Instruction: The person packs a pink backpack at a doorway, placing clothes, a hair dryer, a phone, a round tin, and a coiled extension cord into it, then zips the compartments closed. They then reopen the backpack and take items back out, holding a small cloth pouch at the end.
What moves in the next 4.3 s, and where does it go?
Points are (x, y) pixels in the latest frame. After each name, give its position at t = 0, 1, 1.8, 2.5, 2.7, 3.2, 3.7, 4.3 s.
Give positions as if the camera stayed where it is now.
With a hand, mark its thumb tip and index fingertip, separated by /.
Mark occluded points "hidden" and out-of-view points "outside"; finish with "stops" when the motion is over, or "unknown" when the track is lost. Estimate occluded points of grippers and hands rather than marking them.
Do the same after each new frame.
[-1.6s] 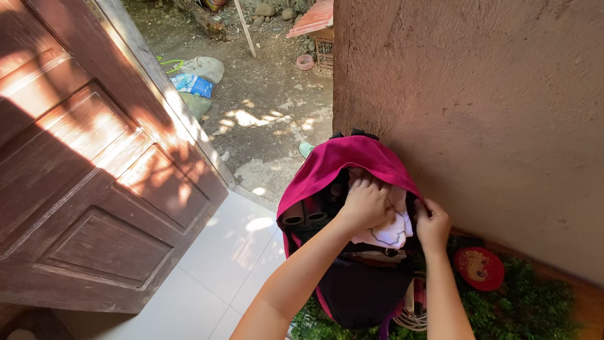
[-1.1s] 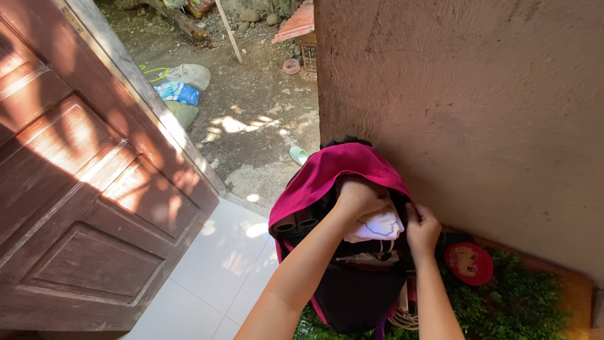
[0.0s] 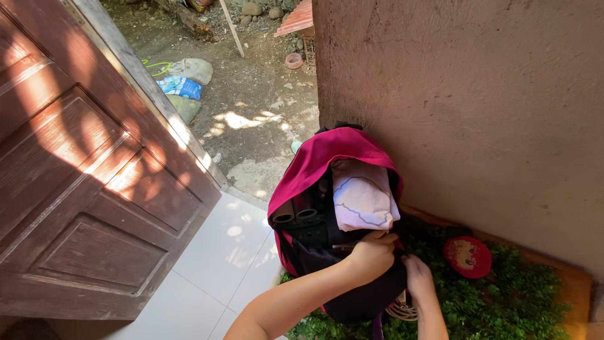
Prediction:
small white box: hidden hidden hidden (435, 265) (431, 246) (299, 231) hidden hidden
left hand: (384, 261)/(380, 258) (337, 265)/(333, 246) (316, 267)/(314, 258) (316, 271)/(316, 259) (313, 271)/(311, 259) (306, 277)/(305, 269) (305, 244)/(305, 240) (298, 236)/(297, 231)
right hand: (407, 258)/(400, 257) (439, 264)/(441, 270) (393, 291)/(399, 264) (421, 271)/(436, 251) (420, 250)/(435, 226) (300, 242)/(303, 216) (318, 239)/(319, 214) (312, 240)/(303, 228)

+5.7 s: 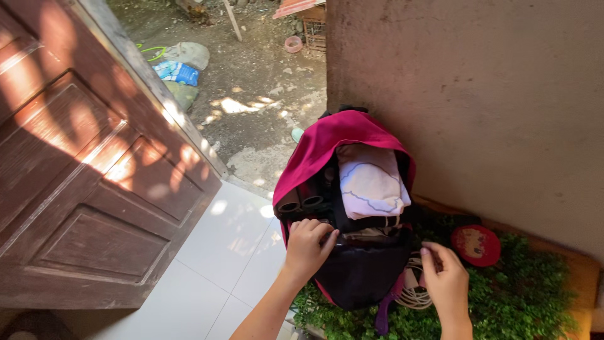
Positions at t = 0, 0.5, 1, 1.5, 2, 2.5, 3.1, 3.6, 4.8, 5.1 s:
purple comb: (384, 311) (383, 308) (465, 250) (323, 225) (295, 217) (290, 217) (320, 187) hidden hidden hidden
left hand: (337, 232)/(331, 231) (344, 237)/(338, 238) (303, 233)/(295, 226) (294, 240)/(293, 226) (293, 240)/(284, 228) (292, 239)/(283, 229) (319, 225)/(317, 217) (329, 225)/(319, 207) (302, 214)/(298, 211) (302, 206)/(295, 206)
right hand: (424, 252)/(425, 246) (402, 276)/(406, 272) (492, 252)/(524, 232) (335, 225)/(345, 207) (294, 216)/(300, 201) (290, 211)/(293, 199) (331, 185)/(320, 175) (337, 188)/(331, 183) (325, 198)/(318, 191) (391, 204)/(385, 195)

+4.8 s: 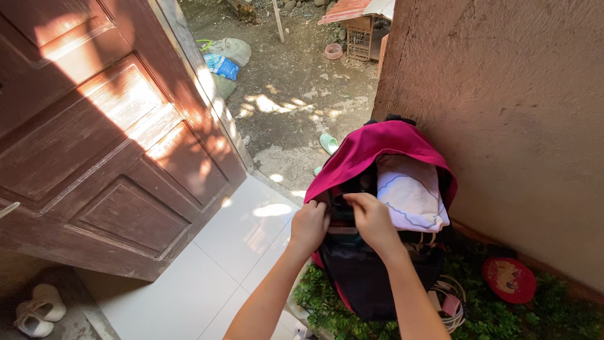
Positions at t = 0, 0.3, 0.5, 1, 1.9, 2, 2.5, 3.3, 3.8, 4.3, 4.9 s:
slim red box: (419, 303) (419, 303) (419, 303) (413, 300) (445, 268) (406, 267) (342, 210) (345, 210) (339, 215) stops
slim dusty pink box: hidden hidden hidden hidden hidden hidden hidden hidden hidden (484, 270) (343, 212)
left hand: (328, 215)/(324, 212) (328, 207)/(321, 206) (335, 201)/(324, 204) (350, 210)/(341, 214) (356, 239)/(354, 232) (371, 274)/(373, 244) (337, 220)/(339, 202) (332, 218)/(342, 207) (320, 214)/(322, 207) (330, 227)/(327, 222) (332, 233)/(330, 226)
right hand: (357, 203)/(350, 195) (426, 219)/(421, 209) (462, 243)/(460, 234) (419, 284)/(430, 266) (454, 269)/(470, 254) (410, 270)/(429, 251) (440, 259)/(452, 246) (421, 283)/(423, 273) (412, 279)/(417, 274) (510, 263)/(503, 261) (343, 216)/(349, 202)

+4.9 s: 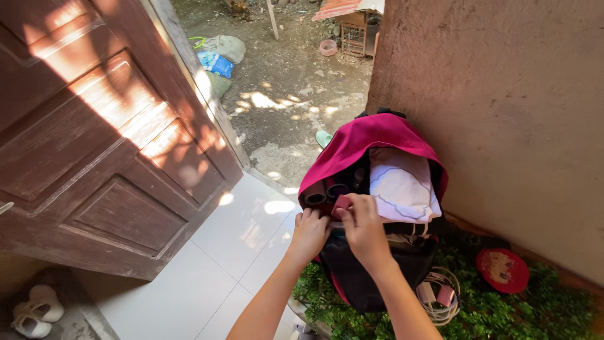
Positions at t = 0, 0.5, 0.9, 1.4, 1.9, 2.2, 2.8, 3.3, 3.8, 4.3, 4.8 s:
slim dusty pink box: (342, 206) (323, 214) (327, 216) (331, 219) (336, 223) stops
round red pouch with cartoon face: (501, 270) (501, 270) (501, 270) (501, 270) (501, 270) (501, 270) (495, 264) (506, 231) (363, 228) (384, 175) (404, 180)
left hand: (331, 228)/(329, 221) (319, 226)/(311, 218) (313, 223)/(312, 218) (319, 216)/(319, 213) (398, 268)/(401, 260) (419, 291)/(423, 281) (393, 278)/(395, 270) (366, 255)/(368, 248) (351, 236)/(352, 220) (370, 177)/(370, 175) (389, 178)/(381, 156)
right hand: (341, 210)/(347, 196) (329, 221)/(325, 205) (336, 221)/(327, 210) (331, 227)/(330, 214) (456, 254)/(462, 244) (459, 272)/(470, 265) (488, 265)/(501, 270) (515, 235)/(522, 239) (376, 226)/(379, 213) (449, 235)/(460, 221) (474, 257)/(480, 253)

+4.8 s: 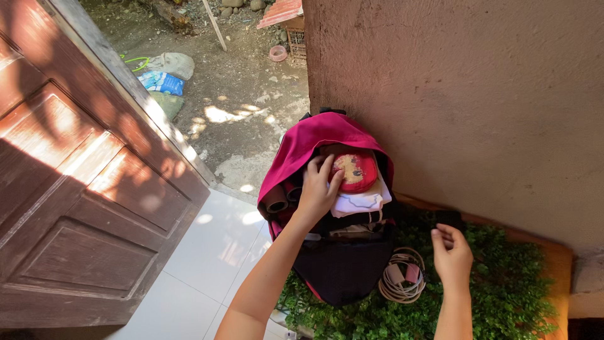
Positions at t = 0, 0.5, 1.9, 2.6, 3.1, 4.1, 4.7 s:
round red pouch with cartoon face: (354, 173) (349, 173) (349, 173) (349, 173) (349, 177) (292, 201) (321, 188)
black smartphone: (449, 225) (449, 230) (364, 219) (309, 215) (360, 193) (343, 170) hidden
left hand: (342, 173)/(332, 154) (322, 206)/(311, 186) (351, 247)/(343, 215) (315, 212)/(323, 197) (342, 184)/(336, 174) (281, 206)/(279, 194) (309, 194)/(307, 178)
right hand: (435, 232)/(440, 227) (440, 239)/(466, 231) (386, 215)/(381, 209) (323, 238)/(331, 202) (367, 212)/(385, 186) (335, 181)/(361, 163) (341, 193)/(350, 171)

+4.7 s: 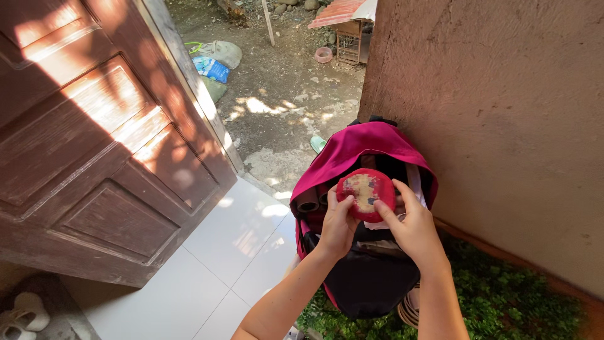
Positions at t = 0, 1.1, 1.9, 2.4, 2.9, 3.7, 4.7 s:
round red pouch with cartoon face: (365, 195) (395, 181) (409, 173) stops
white charger with coiled cable: (410, 306) (410, 306) (410, 306) (410, 306) (410, 306) (438, 297) (447, 273)
left hand: (349, 198)/(348, 182) (386, 203)/(373, 174) (408, 244)/(407, 213) (415, 270)/(421, 251) (410, 270)/(415, 254) (407, 268)/(411, 255) (408, 296)/(411, 261)
right hand: (382, 204)/(395, 183) (403, 182)/(417, 172) (441, 256)/(454, 244) (427, 295)/(451, 293) (422, 291)/(449, 283) (429, 290)/(430, 284) (447, 271)/(445, 260)

